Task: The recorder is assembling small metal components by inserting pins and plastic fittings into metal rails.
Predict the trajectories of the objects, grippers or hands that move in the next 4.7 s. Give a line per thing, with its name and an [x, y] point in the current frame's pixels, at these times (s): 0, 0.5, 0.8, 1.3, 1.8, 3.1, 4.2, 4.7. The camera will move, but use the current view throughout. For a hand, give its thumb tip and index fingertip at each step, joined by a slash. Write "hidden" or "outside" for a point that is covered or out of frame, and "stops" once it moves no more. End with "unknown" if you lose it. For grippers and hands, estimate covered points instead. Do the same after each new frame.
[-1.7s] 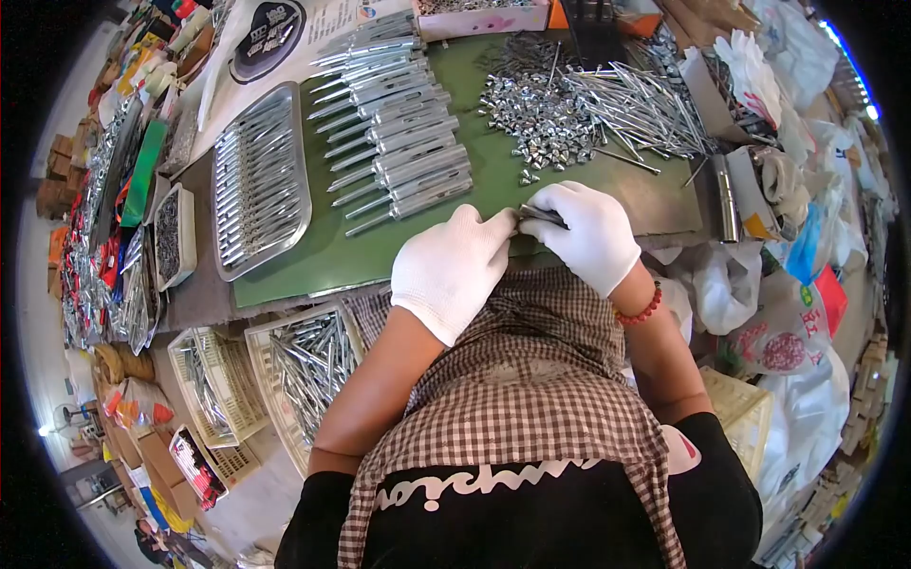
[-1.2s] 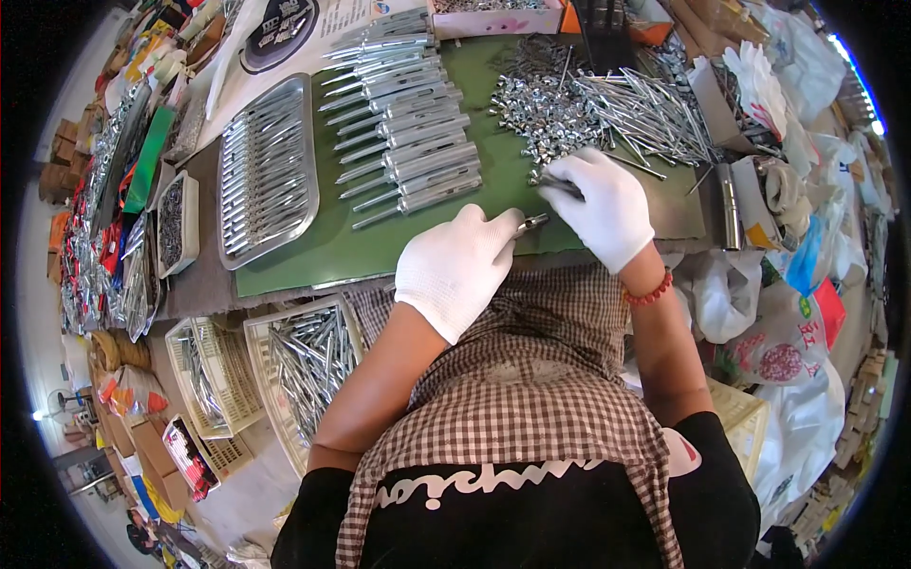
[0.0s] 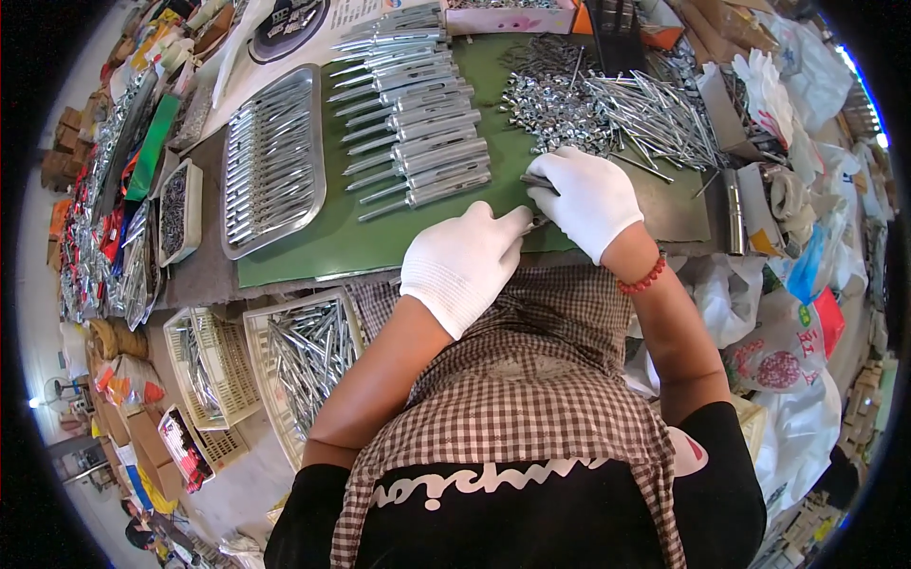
small dark metal hand tool: [539, 181] [580, 196] [580, 208] [559, 229] [596, 174] hidden hidden hidden
dirty off-white cloth: [791, 202] [791, 202] [791, 202] [791, 202] [791, 202] [556, 200] [773, 199] [790, 207]
left hand: [512, 239]/[517, 222] [513, 244]/[520, 225] [511, 243]/[518, 226] [511, 246]/[521, 221] [515, 243]/[519, 223] [311, 330]/[297, 310] [449, 159]/[443, 148] [536, 228]/[533, 209]
right hand: [536, 189]/[538, 178] [569, 206]/[573, 192] [572, 215]/[574, 202] [550, 234]/[550, 224] [618, 143]/[578, 185] [593, 233]/[585, 215] [747, 199]/[745, 176] [578, 206]/[553, 191]

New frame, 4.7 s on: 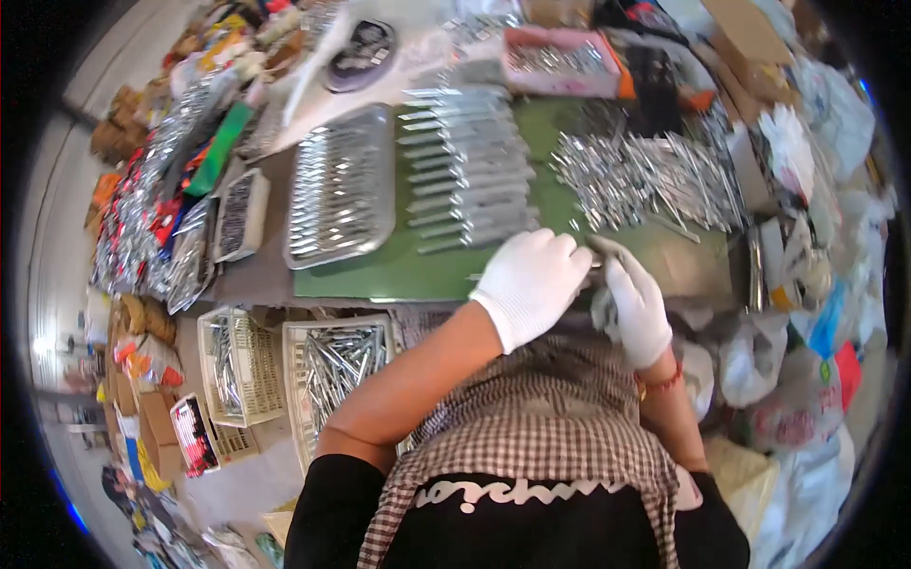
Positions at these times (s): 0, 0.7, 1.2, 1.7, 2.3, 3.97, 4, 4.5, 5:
small dark metal hand tool: hidden [615, 270] [593, 181] [615, 188] [599, 277] [598, 273] [597, 274] [589, 274] [633, 238]
left hand: [574, 279]/[572, 262] [554, 290]/[571, 272] [553, 288]/[564, 271] [553, 287]/[564, 271] [553, 287]/[564, 269] [557, 291]/[566, 276] stops
right hand: [612, 261]/[591, 246] [603, 274]/[599, 273] [597, 191]/[598, 178] [622, 194]/[616, 183] [594, 275]/[596, 266] [592, 278]/[586, 263] [593, 278]/[586, 263] [592, 279]/[583, 260] [653, 211]/[615, 244]

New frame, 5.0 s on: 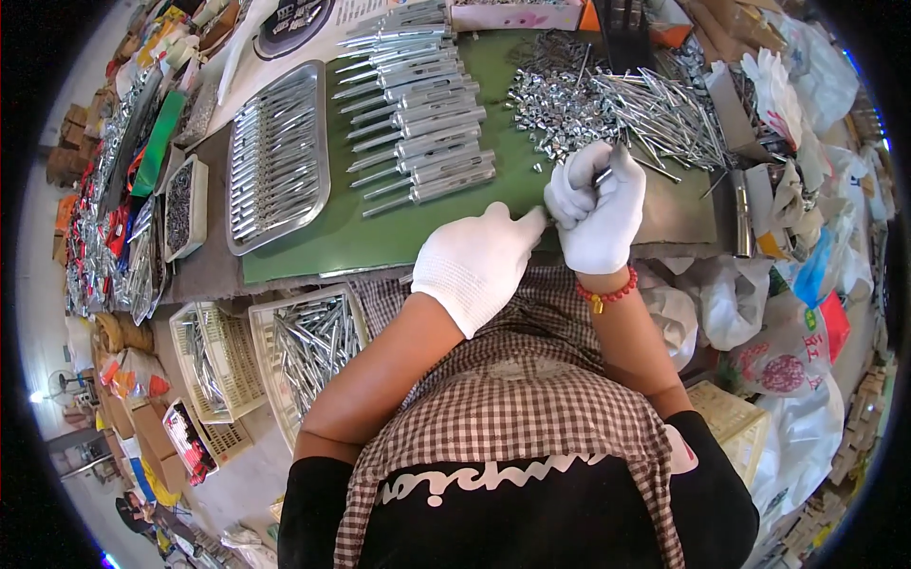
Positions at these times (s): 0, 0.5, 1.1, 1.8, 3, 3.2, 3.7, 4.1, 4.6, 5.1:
metal rail with rod: [547, 218] [526, 224] hidden hidden hidden hidden hidden hidden hidden hidden
metal rail with rod: hidden hidden [455, 179] [536, 218] [536, 220] [540, 217] [565, 214] [553, 219] [556, 234] [553, 232]
small dark metal hand tool: [604, 175] [616, 176] [587, 166] [578, 191] [507, 93] [559, 138] [593, 203] [578, 222] [603, 159] [606, 178]
left hand: [523, 242]/[526, 222] [504, 245]/[490, 236] [445, 225]/[443, 196] [510, 238]/[512, 205] [513, 233]/[517, 217] [515, 232]/[523, 214] [548, 231]/[550, 218] [533, 233]/[544, 212] [526, 247]/[539, 230] [524, 245]/[537, 229]
right hand: [626, 144]/[584, 183] [636, 145]/[594, 183] [569, 166]/[554, 170] [564, 191]/[540, 195] [507, 100]/[514, 86] [546, 151]/[551, 137] [589, 203]/[585, 188] [570, 222]/[572, 215] [597, 163]/[602, 158] [595, 179]/[599, 173]

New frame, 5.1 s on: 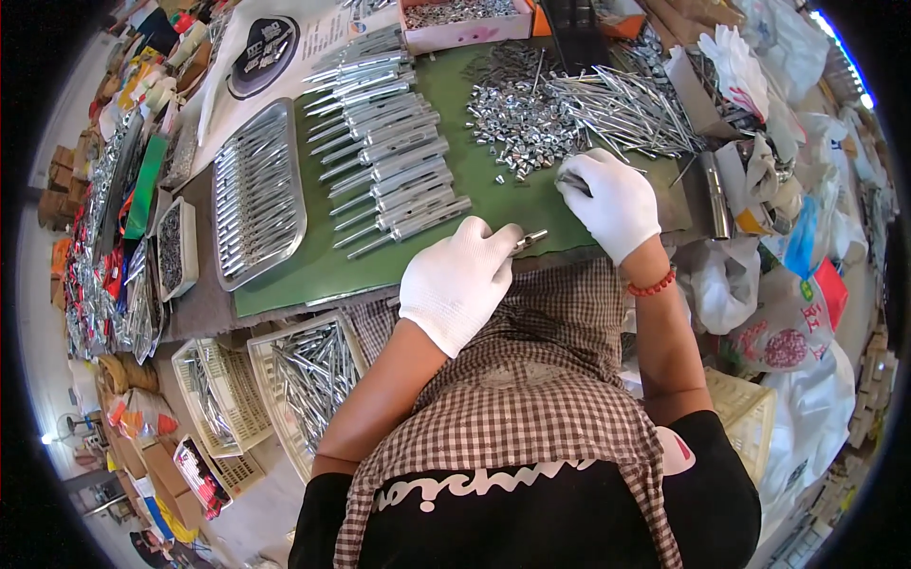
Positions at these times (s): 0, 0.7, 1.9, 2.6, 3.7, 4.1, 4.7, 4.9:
small dark metal hand tool: [574, 182] [566, 225] [565, 203] [594, 181] [562, 207] [551, 227] [559, 224] [563, 224]
left hand: [498, 257]/[510, 241] [501, 258]/[511, 238] [510, 259]/[507, 245] [341, 394]/[335, 394] [485, 255]/[486, 221] [482, 264]/[487, 230] [480, 255]/[497, 228] [482, 256]/[497, 229]
right hand: [563, 185]/[567, 178] [548, 230]/[547, 221] [574, 168]/[543, 210] [611, 147]/[584, 190] [548, 208]/[523, 208] [530, 234]/[527, 241] [542, 234]/[537, 216] [542, 237]/[536, 220]

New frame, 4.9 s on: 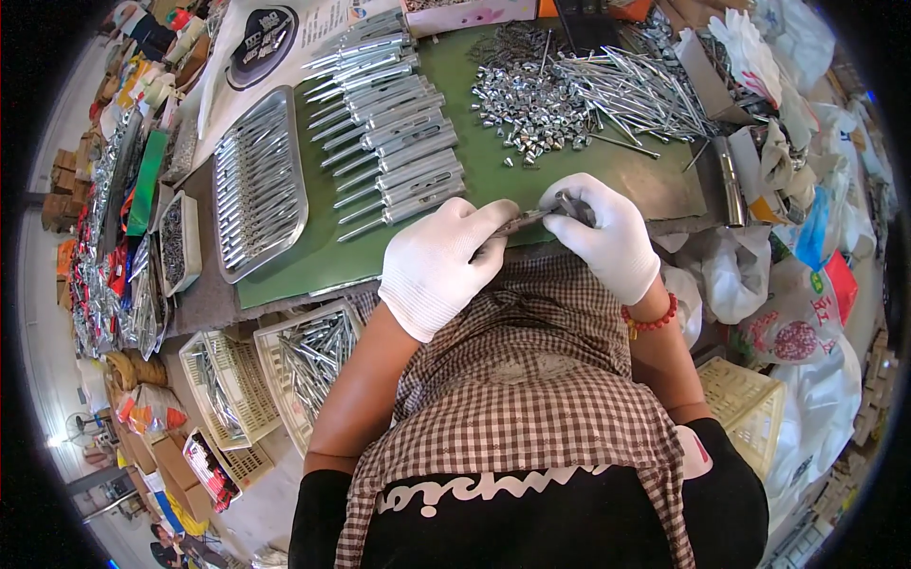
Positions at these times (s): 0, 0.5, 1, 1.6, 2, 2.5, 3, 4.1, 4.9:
metal rail with rod: [518, 222] [515, 217] [507, 218] [515, 217] [517, 215] [515, 226] [520, 223] [495, 201] hidden
small dark metal hand tool: [575, 208] [546, 166] [537, 205] [537, 175] [521, 167] [542, 220] [547, 205] [594, 148] hidden
left hand: [492, 241]/[506, 213] [488, 239]/[499, 219] [489, 235]/[496, 215] [488, 236]/[496, 217] [489, 235]/[498, 214] [489, 244]/[502, 221] [497, 246]/[509, 220] [489, 218]/[474, 210] [382, 289]/[362, 275]
right hand: [553, 221]/[547, 204] [540, 175]/[550, 162] [520, 217]/[527, 199] [546, 174]/[532, 160] [523, 171]/[518, 164] [534, 224]/[535, 213] [530, 213]/[537, 197] [610, 109]/[568, 143] [536, 225]/[540, 208]

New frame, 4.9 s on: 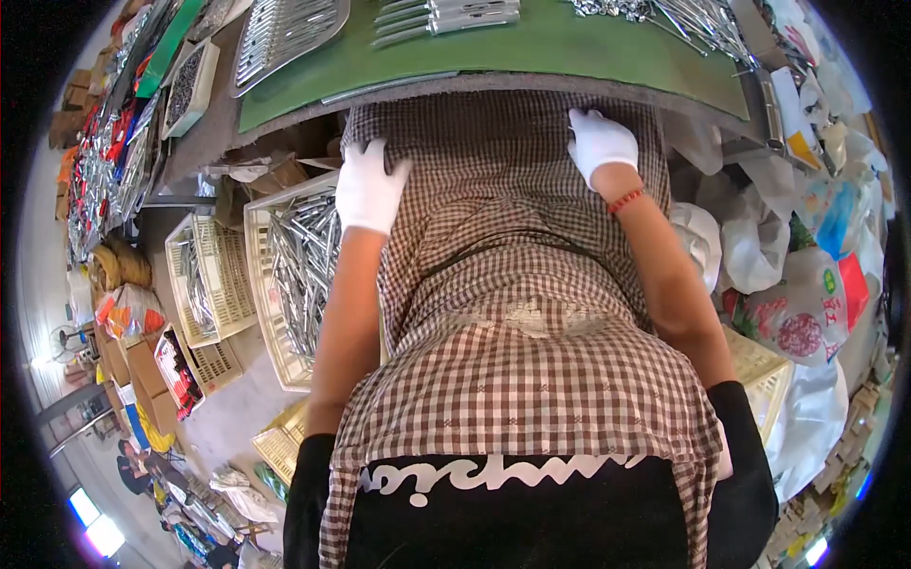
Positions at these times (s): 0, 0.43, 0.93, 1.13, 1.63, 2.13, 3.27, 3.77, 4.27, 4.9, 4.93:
metal rail with rod: hidden hidden hidden hidden [500, 61] [555, 82] [575, 91] [575, 91] [567, 90] [575, 96] [574, 97]
small dark metal hand tool: hidden hidden hidden hidden [620, 121] [610, 79] [595, 3] [592, 6] [597, 89] [614, 52] [615, 54]
left hand: [395, 166]/[375, 149] [357, 143]/[343, 139] [469, 86]/[467, 66] [492, 69]/[480, 59] [499, 81]/[491, 55] [535, 98]/[536, 74] [541, 103]/[556, 88] [542, 103]/[556, 88] [541, 105]/[550, 90] [541, 108]/[556, 96] [541, 108]/[556, 96]
right hand: [567, 136]/[574, 122] [552, 110]/[557, 102] [539, 170]/[533, 151] [550, 188]/[545, 170] [609, 128]/[589, 106] [594, 79]/[579, 84] [600, 11]/[608, 9] [587, 14]/[603, 13] [580, 91]/[584, 81] [616, 60]/[619, 49] [616, 63]/[619, 51]

